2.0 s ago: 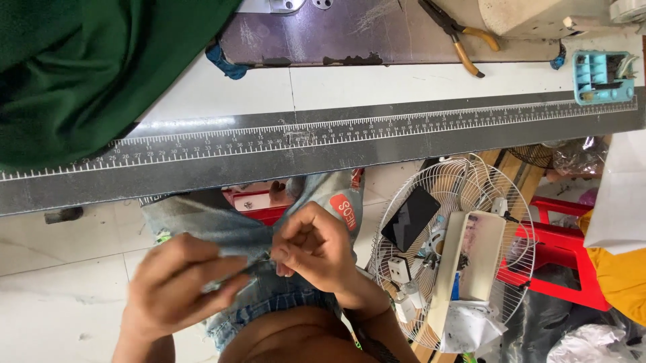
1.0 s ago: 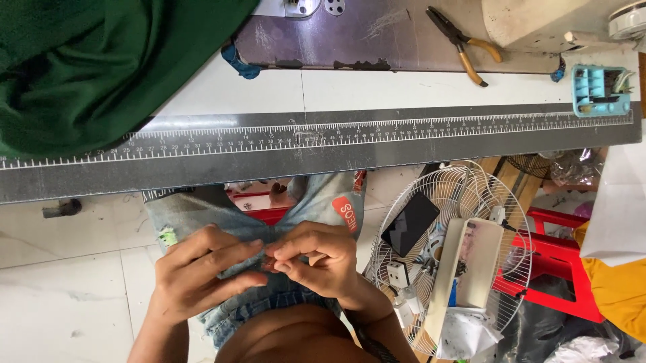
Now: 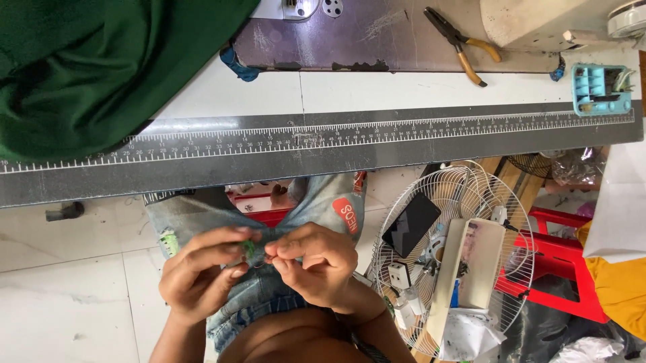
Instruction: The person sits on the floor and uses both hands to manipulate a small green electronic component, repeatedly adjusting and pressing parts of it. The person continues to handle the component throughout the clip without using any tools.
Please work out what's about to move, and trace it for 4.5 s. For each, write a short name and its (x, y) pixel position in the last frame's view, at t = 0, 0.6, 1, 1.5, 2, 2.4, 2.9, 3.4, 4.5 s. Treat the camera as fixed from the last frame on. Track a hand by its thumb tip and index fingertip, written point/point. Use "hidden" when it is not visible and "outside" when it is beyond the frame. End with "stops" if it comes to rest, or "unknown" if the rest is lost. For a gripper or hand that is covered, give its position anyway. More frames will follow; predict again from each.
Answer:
left hand: (240, 269)/(236, 256) (244, 273)/(233, 258) (245, 272)/(237, 255) (242, 271)/(235, 251) (247, 274)/(232, 249) (256, 279)/(231, 253) (258, 276)/(233, 254) (260, 275)/(237, 255) (249, 268)/(252, 268)

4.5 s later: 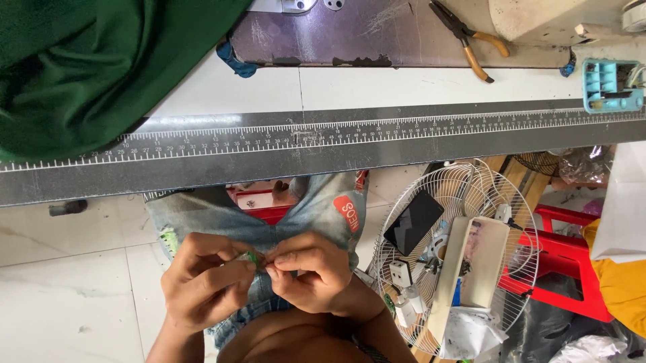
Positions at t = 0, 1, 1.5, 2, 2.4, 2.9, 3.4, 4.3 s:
small green and metal component: (252, 260) (253, 268) (260, 274) (262, 272) (262, 269) (265, 271) (264, 277) (253, 268)
left hand: (246, 270)/(249, 270) (259, 280)/(249, 270) (267, 292)/(248, 275) (270, 287)/(250, 275) (269, 282)/(256, 277) (262, 288)/(261, 281) (258, 289)/(257, 289) (260, 281)/(243, 270)
right hand: (269, 267)/(278, 263) (271, 266)/(280, 262) (275, 275)/(284, 269) (276, 272)/(286, 268) (274, 272)/(285, 267) (275, 275)/(281, 266) (275, 284)/(276, 276) (267, 290)/(273, 261)

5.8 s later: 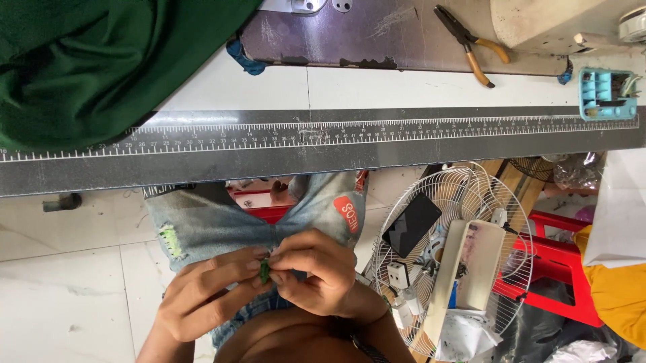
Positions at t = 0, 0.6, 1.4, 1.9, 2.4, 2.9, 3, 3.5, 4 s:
left hand: (260, 292)/(263, 280) (260, 294)/(257, 285) (264, 292)/(241, 272) (262, 289)/(242, 268) (258, 289)/(247, 268) (262, 285)/(253, 271) (261, 287)/(258, 273) (254, 283)/(257, 282) (259, 288)/(258, 290)
right hand: (275, 273)/(271, 261) (271, 279)/(268, 267) (273, 279)/(271, 267) (279, 276)/(273, 263) (277, 269)/(268, 265) (281, 271)/(273, 263) (281, 279)/(275, 265) (277, 282)/(273, 268) (268, 278)/(280, 275)

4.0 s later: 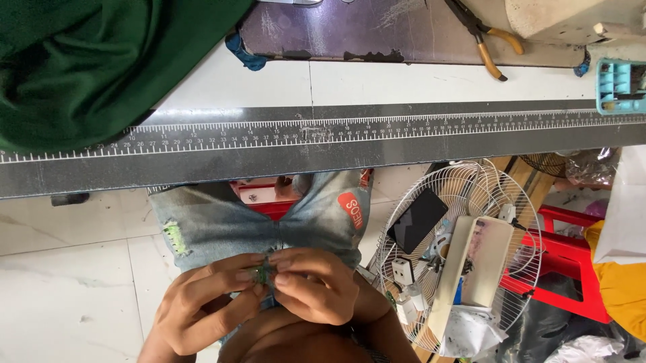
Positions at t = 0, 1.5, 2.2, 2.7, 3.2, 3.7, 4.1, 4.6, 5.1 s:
left hand: (259, 290)/(258, 292) (272, 301)/(261, 300) (260, 295)/(259, 298) (266, 297)/(257, 301) (273, 305)/(264, 299) (272, 308)/(262, 309) (285, 307)/(262, 309) (259, 291)/(241, 280) (262, 290)/(249, 284)
right hand: (269, 280)/(281, 278) (280, 289)/(283, 285) (280, 288)/(285, 283) (275, 283)/(265, 278) (269, 280)/(263, 274) (287, 280)/(298, 278) (278, 299)/(302, 289) (281, 289)/(299, 286) (282, 284)/(304, 283)

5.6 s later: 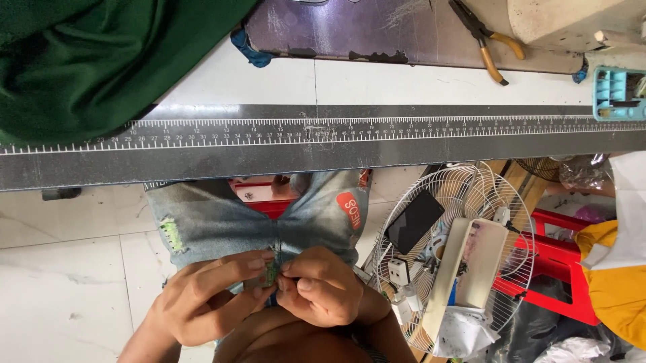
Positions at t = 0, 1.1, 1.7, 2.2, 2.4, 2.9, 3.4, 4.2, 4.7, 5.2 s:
small green and metal component: (265, 274) (264, 270) (258, 276) (260, 276) (259, 277) (258, 280) (255, 281) (252, 283) (253, 280) (257, 277)
left hand: (258, 293)/(262, 288) (262, 296)/(262, 284) (253, 298)/(251, 294) (268, 285)/(257, 301) (269, 289)/(254, 303) (274, 293)/(253, 305) (274, 297)/(251, 308) (264, 296)/(247, 310) (260, 293)/(246, 306) (257, 297)/(251, 280)
right hand: (283, 282)/(300, 285) (276, 280)/(284, 267) (273, 279)/(287, 252) (276, 270)/(292, 247) (277, 272)/(297, 250) (273, 277)/(294, 254) (272, 278)/(293, 254) (269, 283)/(292, 259) (269, 278)/(291, 257) (280, 281)/(302, 265)

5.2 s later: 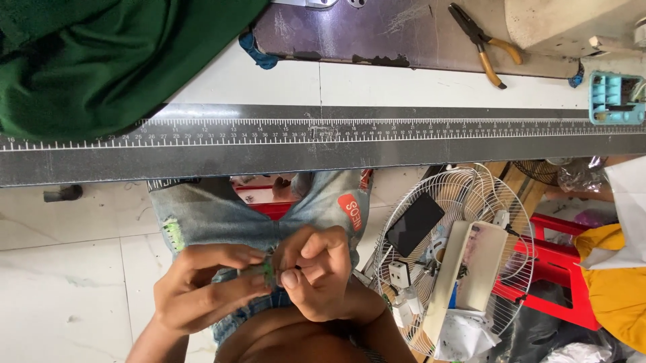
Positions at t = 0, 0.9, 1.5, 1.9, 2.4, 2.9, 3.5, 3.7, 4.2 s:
left hand: (262, 291)/(257, 273) (267, 291)/(216, 279) (266, 287)/(216, 280) (266, 287)/(216, 279) (268, 285)/(220, 278) (268, 284)/(223, 280) (268, 284)/(224, 275) (267, 286)/(222, 276) (267, 288)/(220, 280)
right hand: (285, 273)/(307, 258) (294, 273)/(315, 258) (294, 271)/(316, 259) (296, 271)/(317, 260) (295, 270)/(318, 259) (297, 271)/(321, 257) (294, 269)/(320, 259) stops

